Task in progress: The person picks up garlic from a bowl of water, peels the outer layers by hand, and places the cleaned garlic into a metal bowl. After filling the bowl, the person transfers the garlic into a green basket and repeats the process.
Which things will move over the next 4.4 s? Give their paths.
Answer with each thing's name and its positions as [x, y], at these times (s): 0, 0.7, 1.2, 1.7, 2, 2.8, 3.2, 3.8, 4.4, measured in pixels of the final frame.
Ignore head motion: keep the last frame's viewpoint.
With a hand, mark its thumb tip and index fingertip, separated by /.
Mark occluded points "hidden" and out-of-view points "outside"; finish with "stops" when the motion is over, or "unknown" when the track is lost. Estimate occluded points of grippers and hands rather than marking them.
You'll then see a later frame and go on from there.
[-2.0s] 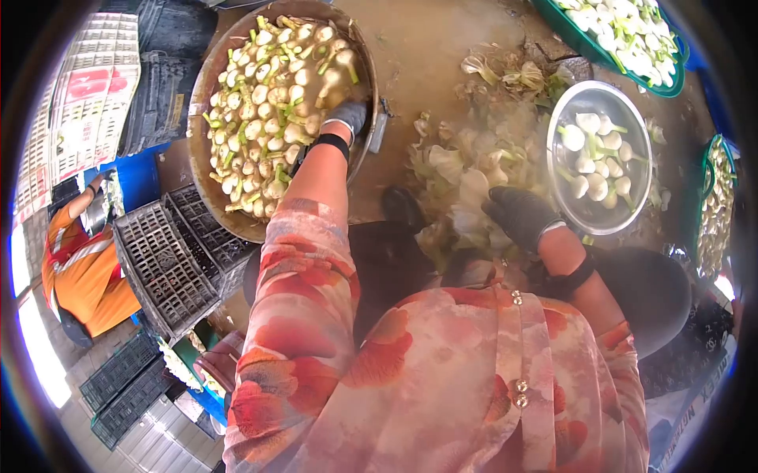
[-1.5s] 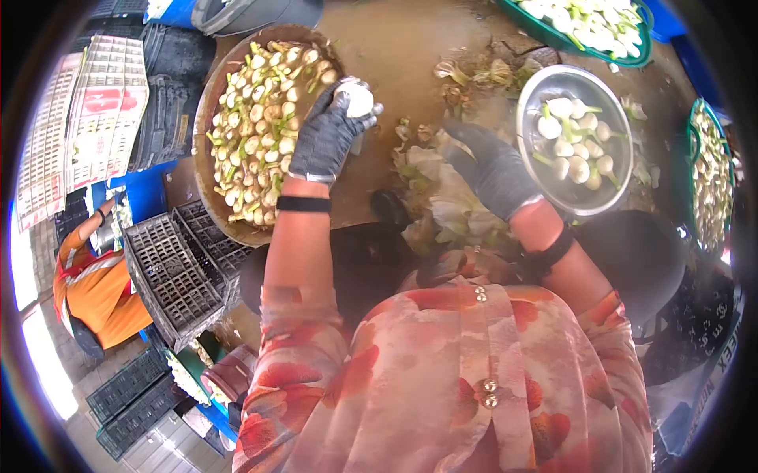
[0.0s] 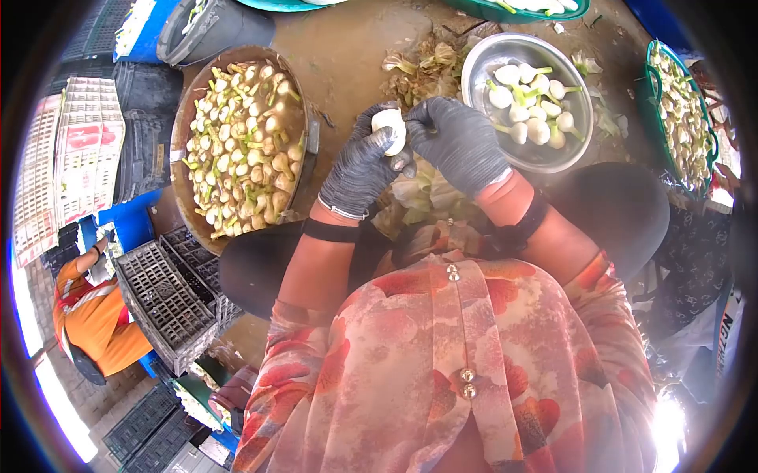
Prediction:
garlic bulb with green stem: [388, 129] [398, 120] [388, 96] hidden hidden hidden hidden hidden hidden
garlic bulb with green stem: hidden hidden hidden hidden hidden [396, 104] [391, 112] [400, 120] [393, 130]
left hand: [385, 133]/[400, 108] [402, 137]/[398, 104] [382, 89]/[388, 80] outside [288, 91]/[295, 99] [376, 129]/[367, 110] [392, 120]/[390, 103] [391, 125]/[394, 98] [401, 134]/[407, 107]
right hand: [410, 126]/[418, 123] [410, 130]/[420, 124] [415, 143]/[418, 140] [420, 178]/[417, 176] [426, 174]/[414, 171] [390, 126]/[400, 88] [426, 116]/[430, 99] [439, 101]/[443, 107] [416, 128]/[418, 122]

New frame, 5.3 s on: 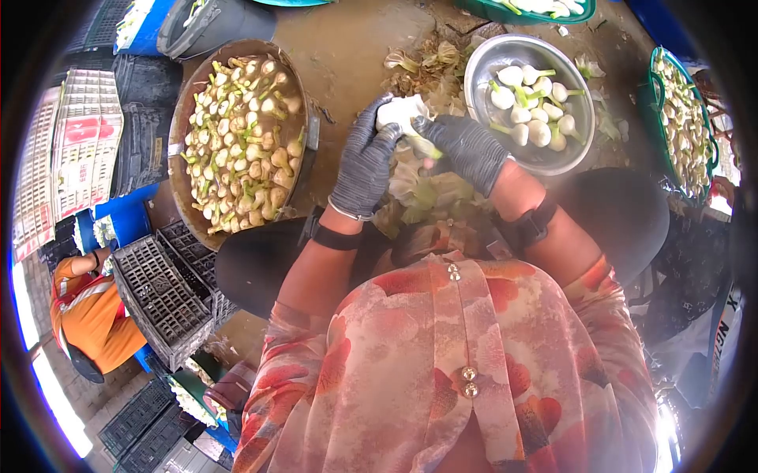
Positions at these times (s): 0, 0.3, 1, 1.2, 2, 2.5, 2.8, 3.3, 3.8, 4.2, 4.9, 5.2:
garlic bulb with green stem: hidden hidden hidden hidden [320, 94] [398, 120] [388, 123] [386, 136] [397, 136] [400, 147] [401, 127] [381, 115]
left hand: [392, 129]/[392, 100] [379, 112]/[398, 110] outside [296, 52]/[292, 48] [316, 99]/[315, 82] [403, 136]/[397, 105] [389, 131]/[389, 97] [378, 126]/[392, 104] [406, 154]/[403, 109] [405, 165]/[405, 114] [405, 140]/[391, 102] [368, 120]/[374, 102]
right hand: [413, 124]/[415, 142] [418, 183]/[418, 174] [415, 175]/[422, 160] [414, 170]/[424, 156] [392, 112]/[395, 103] [421, 113]/[427, 110] [450, 96]/[453, 96] [417, 131]/[418, 119] [415, 132]/[423, 130] [414, 135]/[421, 131] [422, 124]/[427, 129] [419, 161]/[427, 155]

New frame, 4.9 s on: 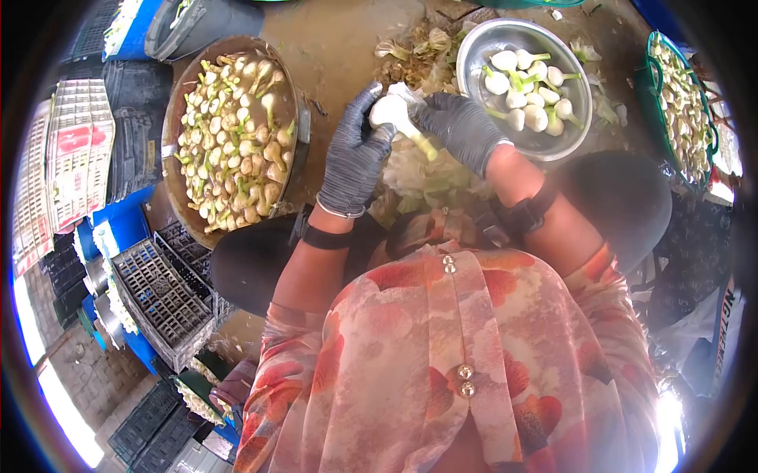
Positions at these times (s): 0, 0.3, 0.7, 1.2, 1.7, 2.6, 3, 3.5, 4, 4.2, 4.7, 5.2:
garlic bulb with green stem: [391, 115] [370, 104] [373, 84] hidden hidden hidden hidden hidden hidden hidden hidden hidden
garlic bulb with green stem: hidden hidden hidden hidden hidden [384, 112] [375, 137] [337, 132] [344, 148] [344, 154] [349, 163] [346, 142]
left hand: [395, 128]/[379, 90] [356, 109]/[362, 91] [367, 78]/[366, 71] outside [284, 88]/[279, 92] [397, 132]/[374, 96] [386, 164]/[371, 116] [330, 128]/[333, 113] [336, 143]/[341, 130] [336, 149]/[340, 135] [347, 140]/[339, 124] [357, 159]/[353, 139]
right hand: [412, 111]/[419, 116] [411, 149]/[419, 143] [419, 141]/[423, 144] [407, 162]/[409, 154] [396, 151]/[405, 142] [419, 115]/[419, 111] [427, 119]/[430, 115] [409, 113]/[413, 47] unknown

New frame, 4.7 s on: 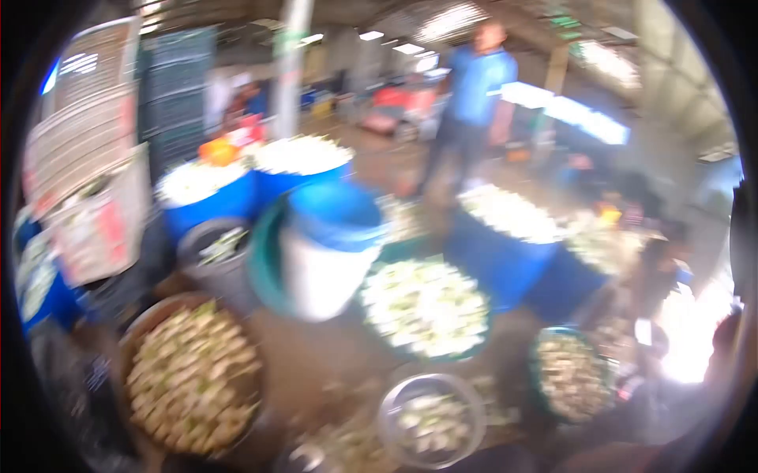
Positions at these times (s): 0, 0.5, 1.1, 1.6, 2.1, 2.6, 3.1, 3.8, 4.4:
garlic bulb with green stem: [307, 456] [317, 446] [317, 444] [312, 439] [322, 447] [335, 454] [346, 461] [354, 436] hidden
left hand: [311, 444]/[306, 433] [322, 456]/[320, 445] [322, 459]/[317, 442] [318, 455]/[313, 431] [330, 463]/[320, 448] [364, 465]/[354, 444] [354, 471]/[346, 441] [304, 399]/[317, 411] [247, 399]/[244, 396]
right hand: [400, 459]/[407, 434] [479, 455]/[487, 423] [344, 450]/[347, 449] [359, 442]/[362, 439] [348, 456]/[353, 453] [347, 463]/[347, 464] [343, 463]/[343, 451] [363, 427]/[368, 426] [332, 449]/[333, 432]

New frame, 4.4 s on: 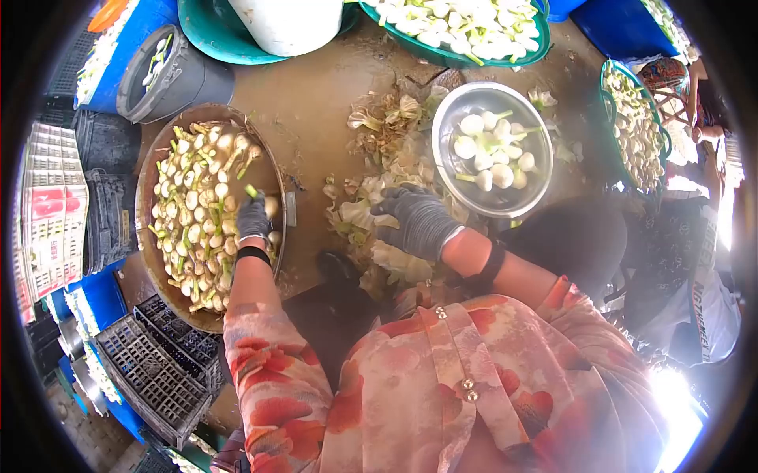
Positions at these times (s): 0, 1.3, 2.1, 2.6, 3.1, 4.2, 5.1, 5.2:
garlic bulb with green stem: [255, 201] [377, 235] [380, 216] [389, 226] [383, 215] [395, 249] [370, 239] [352, 233]
left hand: [264, 197]/[260, 195] [372, 252]/[369, 218] [368, 228]/[363, 215] [378, 241]/[396, 225] [391, 226]/[371, 201] [401, 263]/[400, 223] [374, 246]/[368, 216] [348, 240]/[356, 213]
right hand: [384, 229]/[378, 201] [427, 194]/[430, 191] [423, 223]/[422, 215] [412, 227]/[407, 207] [410, 215]/[421, 214] [418, 242]/[424, 229] [412, 263]/[394, 243] [397, 260]/[388, 243]

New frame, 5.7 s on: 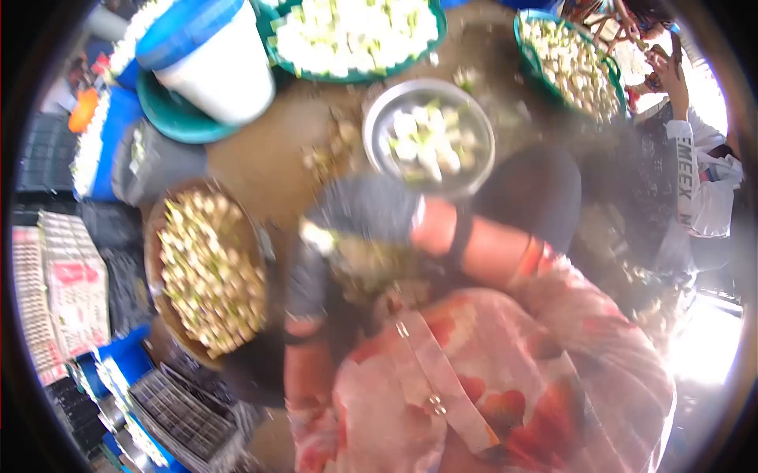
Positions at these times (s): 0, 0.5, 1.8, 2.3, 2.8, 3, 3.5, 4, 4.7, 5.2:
garlic bulb with green stem: [316, 236] [330, 234] [308, 217] [318, 215] [302, 222] [305, 219] [302, 225] [308, 231] [334, 238] [319, 233]
left hand: [318, 244]/[322, 231] [346, 251]/[323, 211] [332, 229]/[312, 206] [321, 229]/[297, 200] [309, 236]/[300, 218] [311, 228]/[298, 214] [290, 243]/[300, 221] [301, 241]/[308, 215] [344, 243]/[331, 216] [331, 240]/[312, 209]
right hand: [328, 220]/[318, 213] [343, 185]/[346, 184] [325, 208]/[335, 200] [317, 240]/[311, 210] [322, 220]/[320, 194] [326, 212]/[331, 207] [347, 194]/[354, 187] [325, 222]/[327, 214] [334, 214]/[342, 209] [335, 233]/[335, 216]

